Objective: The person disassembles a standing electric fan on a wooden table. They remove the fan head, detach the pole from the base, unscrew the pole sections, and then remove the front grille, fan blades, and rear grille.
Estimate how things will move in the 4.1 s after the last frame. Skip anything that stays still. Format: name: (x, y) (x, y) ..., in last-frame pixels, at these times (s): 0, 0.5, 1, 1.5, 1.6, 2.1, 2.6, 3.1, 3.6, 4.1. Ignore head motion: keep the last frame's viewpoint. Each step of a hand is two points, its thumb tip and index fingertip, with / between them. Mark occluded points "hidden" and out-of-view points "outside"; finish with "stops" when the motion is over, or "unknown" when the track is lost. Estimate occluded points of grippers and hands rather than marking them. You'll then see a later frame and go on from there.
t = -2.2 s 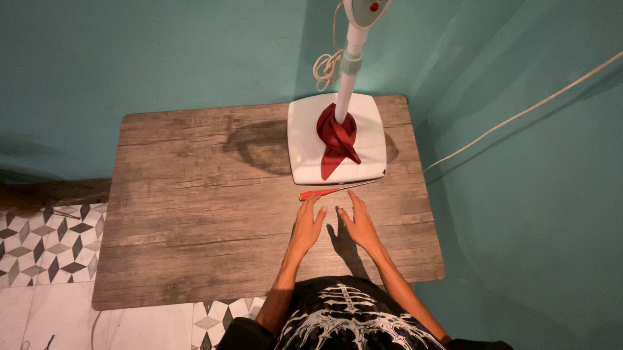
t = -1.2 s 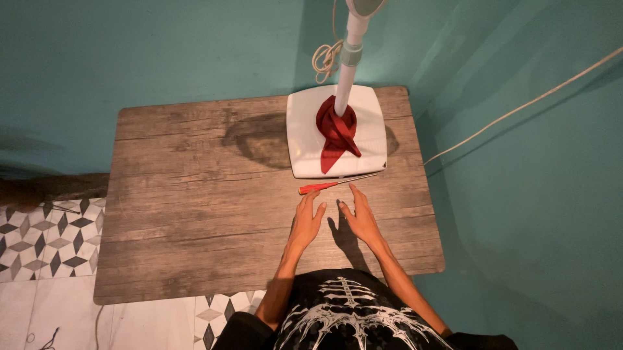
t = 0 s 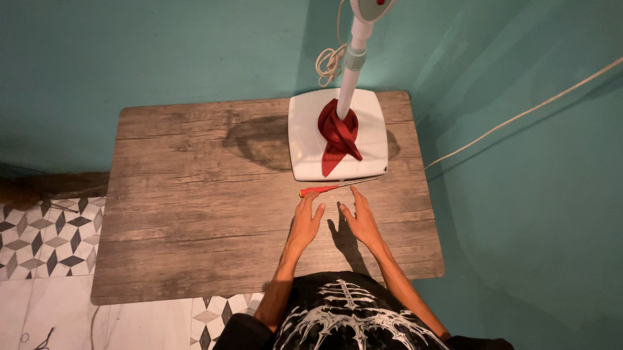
white and mint fan head with grille and control panel: (371, 9) (371, 9) (371, 9) (371, 9) (371, 9) (371, 9) outside outside outside outside
left hand: (323, 205)/(317, 193) (326, 195)/(319, 181) (330, 154)/(324, 138) (327, 88)/(320, 71) (328, 75)/(320, 55) outside outside outside outside outside
right hand: (342, 206)/(353, 186) (342, 196)/(354, 175) (354, 152)/(368, 129) (355, 85)/(374, 59) (354, 72)/(375, 44) (332, 34)/outside (327, 15)/outside (329, 21)/outside (329, 11)/outside (327, 0)/outside

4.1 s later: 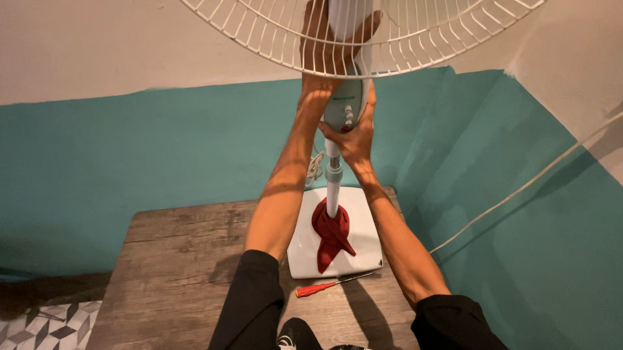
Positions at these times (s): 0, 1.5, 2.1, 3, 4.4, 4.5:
white and mint fan head with grille and control panel: (354, 37) (205, 112) (206, 151) (204, 201) (194, 220) (194, 218)
left hand: (344, 52)/(328, 33) (244, 119)/(233, 112) (249, 189)/(241, 184) (253, 240)/(246, 235) (239, 236)/(231, 230) (238, 233)/(231, 227)
right hand: (319, 125)/(368, 82) (287, 191)/(310, 135) (297, 232)/(306, 188) (295, 278)/(297, 241) (277, 306)/(277, 269) (278, 306)/(278, 268)

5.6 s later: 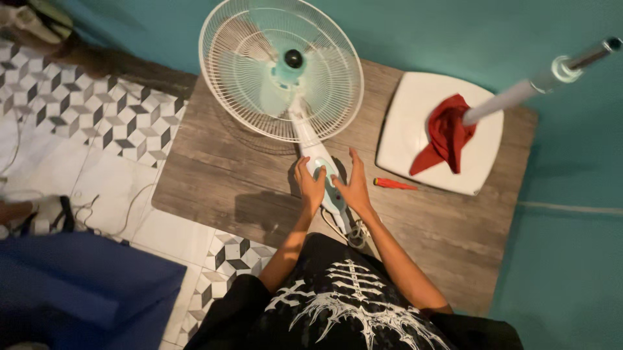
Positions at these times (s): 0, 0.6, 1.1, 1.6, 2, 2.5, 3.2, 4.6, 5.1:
white and mint fan head with grille and control panel: (293, 93) (291, 72) stops
red cloth: (446, 134) (446, 134) (446, 134) (428, 137) (425, 134) (428, 135) (416, 119) (492, 227) (510, 164)
red-handled screwdriver: (410, 188) (410, 188) (394, 185) (380, 189) (357, 172) (352, 151) stops
left hand: (323, 168)/(308, 157) (398, 192)/(398, 180) (379, 192)/(389, 180) (369, 190)/(374, 182) (348, 158)/(352, 157) (363, 130)/(362, 124) (393, 145)/(397, 132) (447, 222)/(451, 210) (422, 207)/(427, 200)
right hand: (334, 177)/(354, 149) (421, 172)/(449, 157) (418, 171)/(445, 157) (415, 166)/(439, 152) (412, 160)/(428, 149) (397, 158)/(406, 150) (411, 162)/(410, 164) (494, 224)/(510, 218) (526, 153)/(540, 142)

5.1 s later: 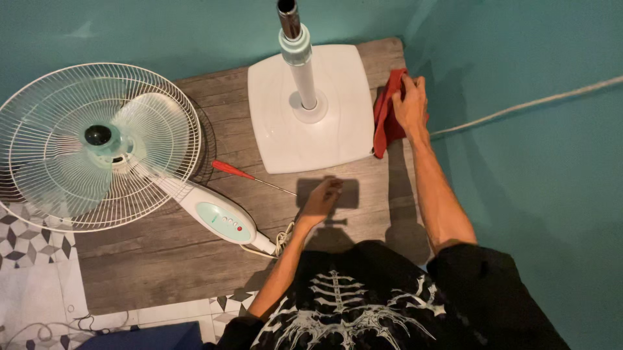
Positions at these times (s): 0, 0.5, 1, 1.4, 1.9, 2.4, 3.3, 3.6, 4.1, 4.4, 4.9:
white fan pole with mint collar: (301, 66) (301, 66) (301, 66) (298, 67) (307, 67) (303, 83) (323, 171) (331, 186) (341, 195) (342, 195) (346, 203)
red cloth: (387, 112) (390, 93) (374, 103) stops
left hand: (337, 191)/(340, 182) (329, 174)/(330, 165) (306, 107)/(282, 85) (315, 54)/(281, 29) (322, 52)/(294, 31) (324, 67)/(297, 42) (305, 155)/(299, 147) (308, 175)/(302, 171) (312, 179)/(313, 187) (310, 182)/(303, 194) (296, 144)/(274, 132)
right hand: (399, 92)/(404, 75) (373, 107)/(383, 88) (317, 103)/(329, 65) (295, 92)/(304, 69) (298, 91)/(302, 68) (307, 106)/(309, 81) (333, 184)/(337, 164) (340, 197)/(342, 180) (346, 204)/(346, 187) (343, 202)/(347, 184) (322, 146)/(338, 118)

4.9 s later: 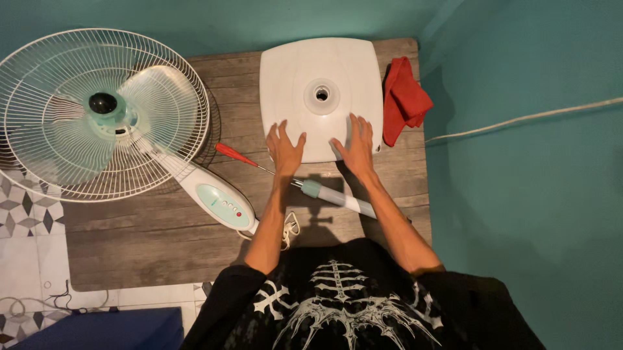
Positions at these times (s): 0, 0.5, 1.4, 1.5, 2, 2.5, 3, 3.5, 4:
white and mint fan head with grille and control panel: (121, 131) (121, 131) (121, 131) (121, 131) (121, 131) (121, 131) (121, 131) (121, 131) (138, 133)
red cloth: (405, 100) (405, 100) (405, 100) (405, 100) (436, 83) (422, 96) (404, 132) (406, 144) (406, 144)
white square fan base: (321, 99) (327, 96) (347, 87) (347, 86) (350, 89) (344, 94) stops
left hand: (306, 136)/(284, 120) (308, 140)/(266, 118) (323, 133)/(288, 106) (323, 135)/(287, 107) (324, 134)/(289, 106) (318, 135)/(291, 115) (321, 188)/(318, 174) (276, 192)/(259, 179) (256, 188)/(208, 181)
right hand: (333, 140)/(353, 114) (325, 113)/(329, 90) (376, 92)/(395, 73) (410, 86)/(437, 71) (416, 112)/(419, 98) (408, 123)/(409, 112) (384, 168)/(381, 160) (346, 196)/(351, 181) (337, 202)/(339, 190)

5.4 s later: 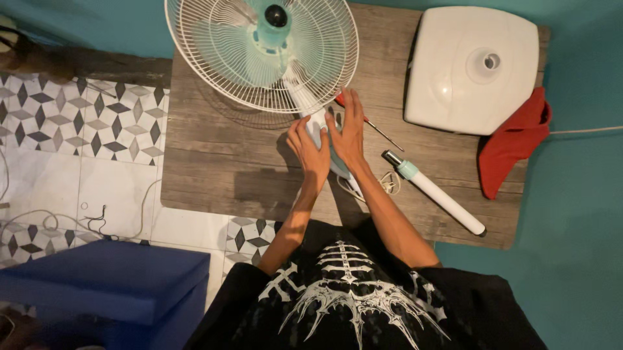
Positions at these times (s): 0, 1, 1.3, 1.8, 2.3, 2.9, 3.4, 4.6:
white and mint fan head with grille and control panel: (278, 58) (282, 58) (269, 57) (259, 68) (264, 65) (262, 68) (260, 68) (222, 53)
white fan pole with mint collar: (433, 192) (433, 192) (433, 192) (433, 192) (433, 192) (433, 192) (433, 192) (428, 168)
left hand: (323, 132)/(306, 119) (300, 103)/(278, 98) (274, 104)/(251, 97) (268, 110)/(246, 105) (302, 155)/(272, 135) (294, 156)/(263, 130) (302, 143)/(279, 126) (382, 159)/(377, 154)
right hand: (328, 116)/(345, 89) (311, 139)/(332, 110) (284, 142)/(300, 121) (306, 129)/(327, 107) (327, 130)/(346, 110) (345, 144)/(360, 127) (372, 152)/(388, 136) (404, 172)/(410, 159)

